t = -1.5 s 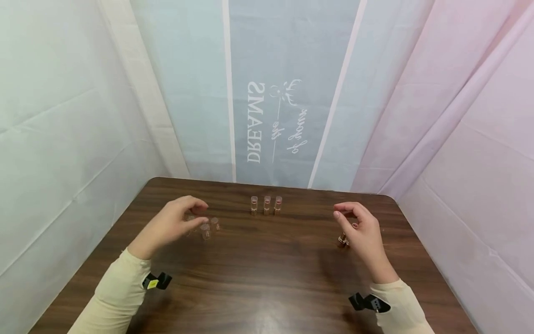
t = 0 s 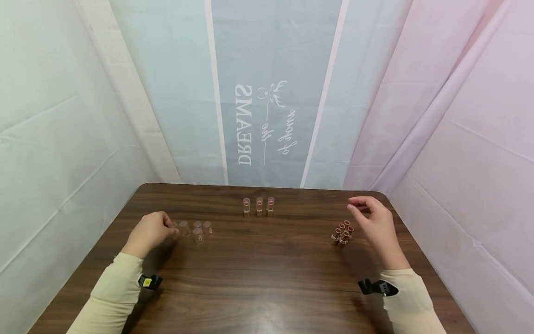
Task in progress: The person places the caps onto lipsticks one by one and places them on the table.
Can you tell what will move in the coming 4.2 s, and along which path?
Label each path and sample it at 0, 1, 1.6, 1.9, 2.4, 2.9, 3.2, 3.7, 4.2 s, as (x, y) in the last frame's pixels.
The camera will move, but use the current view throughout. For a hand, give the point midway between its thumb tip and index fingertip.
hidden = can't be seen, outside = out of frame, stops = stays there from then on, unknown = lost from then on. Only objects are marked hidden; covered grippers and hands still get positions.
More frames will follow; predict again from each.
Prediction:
clear lipstick cap: (175, 229) (196, 220) (208, 225) (209, 227) (211, 227) (211, 228) (217, 234) (242, 225) (272, 215)
rose-gold lipstick tube: (350, 232) (350, 232) (349, 233) (351, 233) (347, 205) (295, 225) (281, 235) stops
left hand: (173, 233) (197, 222) (211, 228) (212, 228) (214, 230) (215, 230) (222, 235) (246, 228) (276, 220)
right hand: (356, 205) (356, 240) (353, 242) (356, 239) (350, 213) (299, 232) (286, 244) (282, 247) (281, 246)

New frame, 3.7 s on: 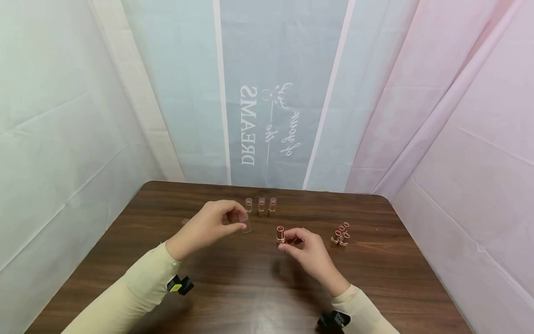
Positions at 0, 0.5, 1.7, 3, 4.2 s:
clear lipstick cap: (245, 223) (275, 213) (286, 224) (289, 226) (292, 205)
rose-gold lipstick tube: (280, 236) (281, 236) (285, 236) (288, 234) (290, 212)
left hand: (249, 226) (279, 219) (290, 225) (294, 229) (261, 228)
right hand: (284, 246) (283, 245) (286, 241) (290, 237) (292, 222)

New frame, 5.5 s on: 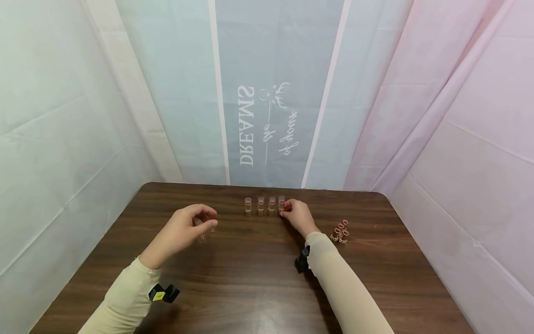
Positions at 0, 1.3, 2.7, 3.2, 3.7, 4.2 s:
clear lipstick cap: hidden hidden (187, 225) (186, 223) (190, 215) (192, 215)
rose-gold lipstick tube: (345, 224) (345, 224) (345, 224) (345, 224) (345, 225) (355, 211)
left hand: (219, 222) (216, 222) (190, 227) (188, 221) (192, 216) (196, 217)
right hand: (285, 212) (318, 209) (356, 208) (350, 229) (349, 232) (358, 218)

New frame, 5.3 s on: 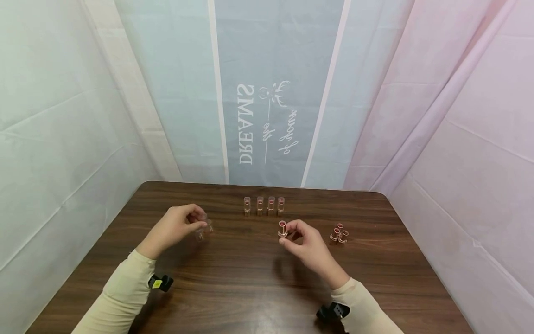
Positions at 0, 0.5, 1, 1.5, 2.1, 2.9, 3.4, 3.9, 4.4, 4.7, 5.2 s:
clear lipstick cap: (204, 224) (212, 226) (231, 225) (259, 218) (269, 227) (270, 233) (271, 233) (273, 233) (283, 226) (280, 217) (258, 203)
rose-gold lipstick tube: (282, 231) (273, 239) (272, 237) (271, 237) (271, 239) (271, 241) (270, 241) (272, 240) (279, 233) (277, 225) (256, 209)
left hand: (207, 224) (217, 229) (235, 224) (262, 219) (273, 228) (275, 234) (274, 238) (255, 236) (232, 226) (219, 215) (213, 211)
right hand: (285, 239) (276, 250) (275, 248) (274, 249) (273, 249) (273, 250) (272, 250) (274, 250) (280, 244) (278, 235) (258, 218)

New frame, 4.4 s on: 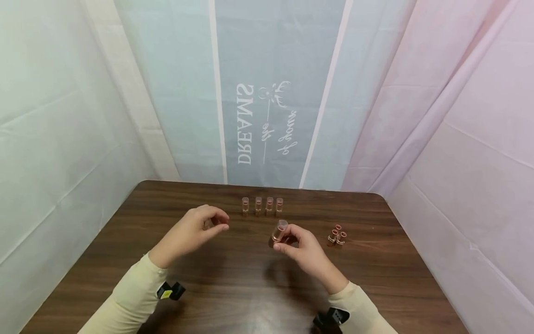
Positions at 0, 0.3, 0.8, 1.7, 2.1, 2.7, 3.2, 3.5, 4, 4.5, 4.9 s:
clear lipstick cap: (281, 227) (279, 219) (256, 204) (245, 214) stops
rose-gold lipstick tube: (278, 235) (275, 226) (255, 210) (245, 219) stops
left hand: (230, 227) (217, 216) (211, 211) (207, 210) (205, 208) (205, 209) (206, 212) (209, 215) (208, 214) (195, 229) (196, 234)
right hand: (278, 245) (276, 236) (256, 219) (248, 224) (247, 224) (249, 224) (279, 208) (295, 217) (309, 220) (318, 214) (324, 213)

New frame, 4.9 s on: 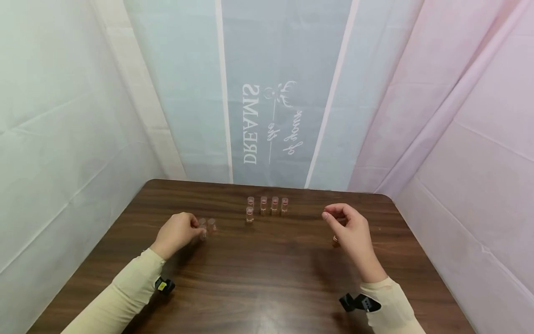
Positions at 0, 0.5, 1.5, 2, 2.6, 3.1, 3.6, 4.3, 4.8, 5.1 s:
clear lipstick cap: (203, 233) (201, 233) (216, 224) (218, 224) (219, 224) (220, 225) (234, 217) (262, 214) (267, 220) (268, 221)
rose-gold lipstick tube: (347, 240) (347, 240) (346, 242) (349, 238) (328, 203) (272, 220) (266, 229) stops
left hand: (202, 233) (201, 232) (219, 224) (220, 224) (221, 226) (224, 228) (234, 218) (264, 215) (268, 222) (270, 224)
right hand: (329, 213) (346, 212) (352, 248) (356, 246) (331, 212) (275, 229) (269, 237) stops

